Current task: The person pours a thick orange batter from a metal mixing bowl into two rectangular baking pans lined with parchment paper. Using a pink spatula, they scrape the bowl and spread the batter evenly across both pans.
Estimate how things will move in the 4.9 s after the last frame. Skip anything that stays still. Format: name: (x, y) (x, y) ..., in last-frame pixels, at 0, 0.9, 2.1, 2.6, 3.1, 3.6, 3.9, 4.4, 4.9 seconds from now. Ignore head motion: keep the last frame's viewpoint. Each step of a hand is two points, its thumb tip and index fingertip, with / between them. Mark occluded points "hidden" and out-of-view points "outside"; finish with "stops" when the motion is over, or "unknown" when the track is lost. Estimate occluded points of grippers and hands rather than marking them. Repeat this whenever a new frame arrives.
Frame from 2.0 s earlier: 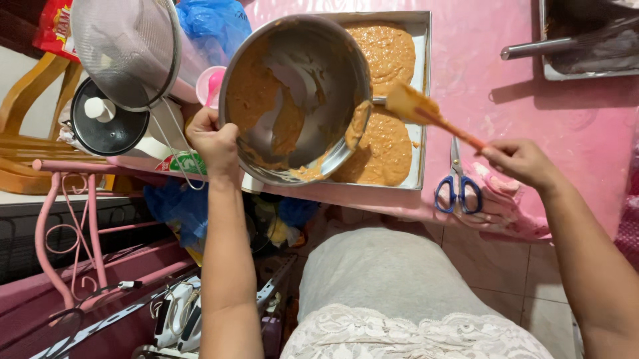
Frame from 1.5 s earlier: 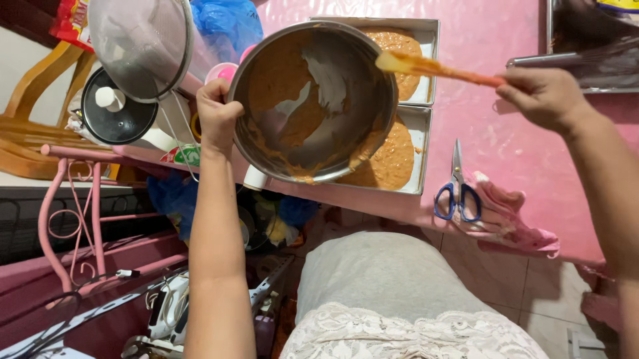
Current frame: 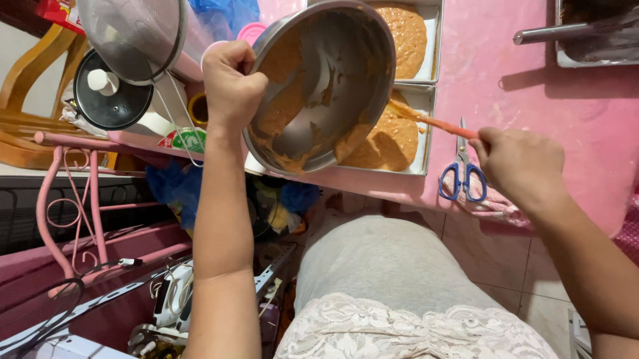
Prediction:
stainless steel mixing bowl: (319, 87) (306, 73) (300, 55) (319, 69) (305, 74) (315, 71) (322, 77) (328, 69) (324, 78)
pink-handled spatula: (437, 123) (433, 137) (378, 136) (400, 62) (404, 78) (375, 31) (385, 14) (399, 54) (378, 113)
left hand: (254, 81)/(237, 79) (245, 89)/(231, 100) (251, 98)/(238, 101) (262, 100)/(251, 111) (263, 107)/(253, 116) (264, 92)/(252, 101) (269, 104)/(253, 113) (268, 103)/(255, 112) (264, 114)/(251, 124)
right hand: (474, 139)/(483, 146) (485, 154)/(487, 156) (418, 161)/(412, 162) (456, 84)/(453, 79) (451, 98)/(447, 83) (427, 12)/(417, 16) outside (454, 64)/(441, 49) (431, 123)/(419, 111)

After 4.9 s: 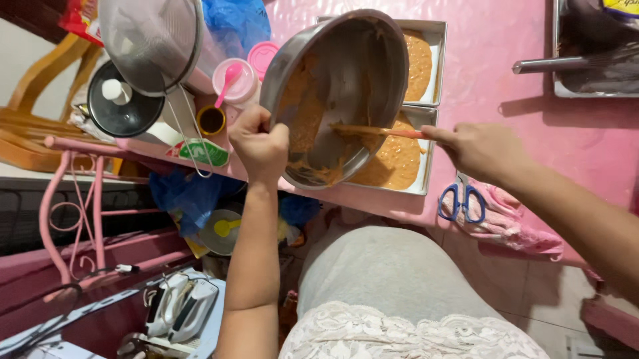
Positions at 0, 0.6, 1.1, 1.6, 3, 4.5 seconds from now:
stainless steel mixing bowl: (335, 98) (326, 91) (318, 88) (334, 99) (326, 86) (307, 87)
pink-handled spatula: (384, 132) (400, 129) (439, 137) (399, 71) (404, 131) (447, 114)
left hand: (276, 129)/(263, 138) (267, 122)/(262, 123) (256, 114)/(242, 122) (283, 127)/(272, 133) (264, 110)/(258, 109) (243, 120)/(230, 128)
right hand: (436, 144)/(424, 131) (449, 156)/(440, 141) (491, 165)/(485, 148) (457, 92)/(427, 75) (454, 162)/(446, 147) (490, 136)/(478, 149)

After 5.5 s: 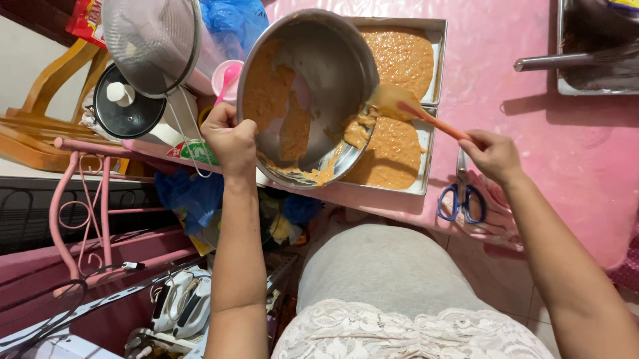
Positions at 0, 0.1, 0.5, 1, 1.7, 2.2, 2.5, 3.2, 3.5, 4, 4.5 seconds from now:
stainless steel mixing bowl: (309, 99) (304, 99) (319, 104) (308, 108) (327, 112) (337, 111) (335, 110) (326, 101) (342, 113) (335, 109) (323, 106)
pink-handled spatula: (425, 117) (443, 116) (384, 105) (426, 131) (366, 75) (350, 148) (388, 71) (379, 78) (351, 124) (389, 82) (368, 95)
left hand: (251, 130)/(241, 128) (244, 130)/(235, 129) (253, 126)/(247, 124) (248, 133)/(240, 130) (265, 131)/(262, 129) (274, 127)/(271, 126) (276, 132)/(265, 140) (266, 132)/(263, 134) (295, 136)/(291, 141) (288, 139)/(278, 148) (268, 137)/(264, 142)
right hand: (462, 143)/(463, 134) (477, 145)/(480, 136) (432, 124)/(428, 113) (473, 149)/(472, 136) (404, 93)/(402, 92) (386, 153)/(387, 151) (429, 86)/(431, 107) (424, 91)/(422, 93) (386, 131)/(384, 135) (421, 90)/(422, 94) (412, 106)/(407, 108)

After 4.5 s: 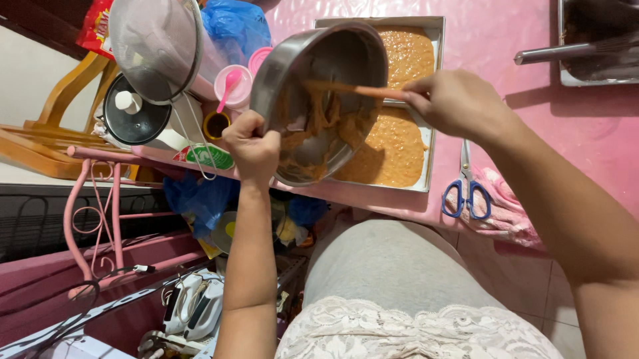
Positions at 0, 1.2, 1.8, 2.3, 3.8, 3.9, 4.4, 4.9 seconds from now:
stainless steel mixing bowl: (319, 103) (328, 102) (347, 106) (329, 90) (314, 74) (312, 73) (299, 86) (263, 92)
pink-handled spatula: (361, 90) (348, 130) (358, 131) (332, 131) (350, 164) (346, 162) (368, 118) (394, 139)
left hand: (267, 135)/(263, 140) (264, 132)/(259, 134) (291, 125)/(290, 127) (285, 106)/(273, 126) (279, 110)/(275, 118) (279, 110)/(275, 118) (245, 129)/(236, 136) (214, 156)/(202, 168)
right hand: (404, 98)/(401, 102) (382, 132)/(385, 135) (380, 128)/(390, 139) (364, 170)/(367, 164) (405, 202)/(393, 184) (404, 200)/(385, 178) (414, 139)/(401, 132) (434, 159)/(427, 153)

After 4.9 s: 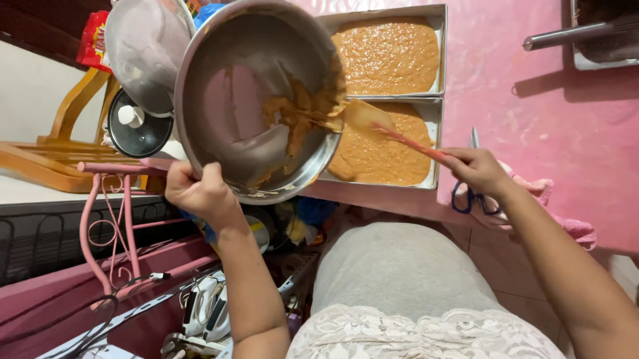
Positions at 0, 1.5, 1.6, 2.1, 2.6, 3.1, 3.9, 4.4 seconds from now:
stainless steel mixing bowl: (260, 101) (313, 116) (320, 115) (317, 93) (328, 102) (336, 86) (301, 100) (306, 109)
pink-handled spatula: (397, 137) (367, 107) (364, 122) (403, 115) (392, 116) (404, 144) (447, 127) (447, 121)
left hand: (215, 170)/(204, 183) (269, 166)/(260, 186) (268, 166)/(259, 186) (265, 140)/(253, 168) (274, 157)/(263, 180) (278, 143)/(264, 165) (233, 149)/(221, 162) (240, 154)/(221, 165)
right hand: (440, 156)/(433, 150) (420, 129)/(404, 114) (412, 137)/(400, 129) (471, 121)/(456, 113) (446, 135)/(428, 122) (470, 157)/(454, 144) (510, 146)/(502, 134) (515, 135)/(506, 123)

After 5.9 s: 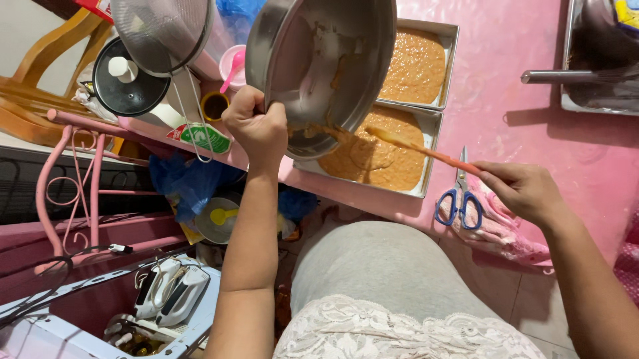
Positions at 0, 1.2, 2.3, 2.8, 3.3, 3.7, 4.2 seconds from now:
stainless steel mixing bowl: (321, 68) (308, 70) (310, 70) (332, 69) (345, 69) (319, 57) (276, 84)
pink-handled spatula: (427, 152) (397, 146) (377, 150) (396, 72) (367, 138) (404, 151) (430, 159)
left hand: (270, 109)/(258, 121) (263, 109)/(259, 115) (261, 114)/(257, 119) (274, 112)/(267, 118) (259, 109)/(241, 120) (241, 88)/(227, 102) (235, 135)/(224, 151)
right hand: (483, 176)/(475, 168) (443, 183)/(434, 166) (424, 186)/(410, 171) (446, 105)/(424, 88) (420, 148)/(414, 151) (460, 162)/(448, 152) (477, 191)/(475, 182)

